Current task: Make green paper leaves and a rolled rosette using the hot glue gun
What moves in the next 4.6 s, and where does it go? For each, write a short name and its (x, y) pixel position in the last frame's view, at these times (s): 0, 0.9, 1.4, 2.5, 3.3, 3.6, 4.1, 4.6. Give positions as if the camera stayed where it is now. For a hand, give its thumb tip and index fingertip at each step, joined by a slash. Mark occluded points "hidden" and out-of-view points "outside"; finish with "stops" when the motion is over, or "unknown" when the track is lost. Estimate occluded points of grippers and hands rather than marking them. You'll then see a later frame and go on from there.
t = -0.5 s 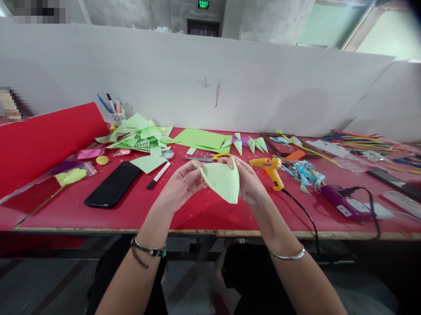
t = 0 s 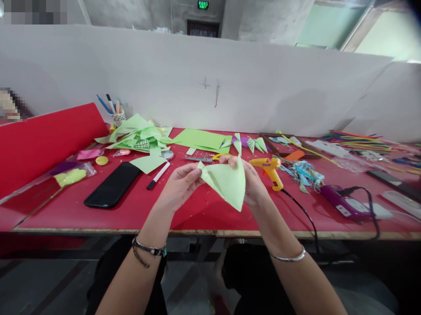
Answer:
light green folded paper leaf: (227, 182) (218, 184) (214, 187) (217, 182) (214, 182) stops
left hand: (202, 169)/(203, 171) (208, 176)/(204, 178) (208, 171)/(204, 175) (212, 168)/(210, 166) (207, 169)/(209, 170) (208, 169)/(209, 170) stops
right hand: (239, 162)/(232, 169) (225, 164)/(225, 174) (215, 170)/(220, 175) (221, 164)/(223, 172) (220, 164)/(221, 172) stops

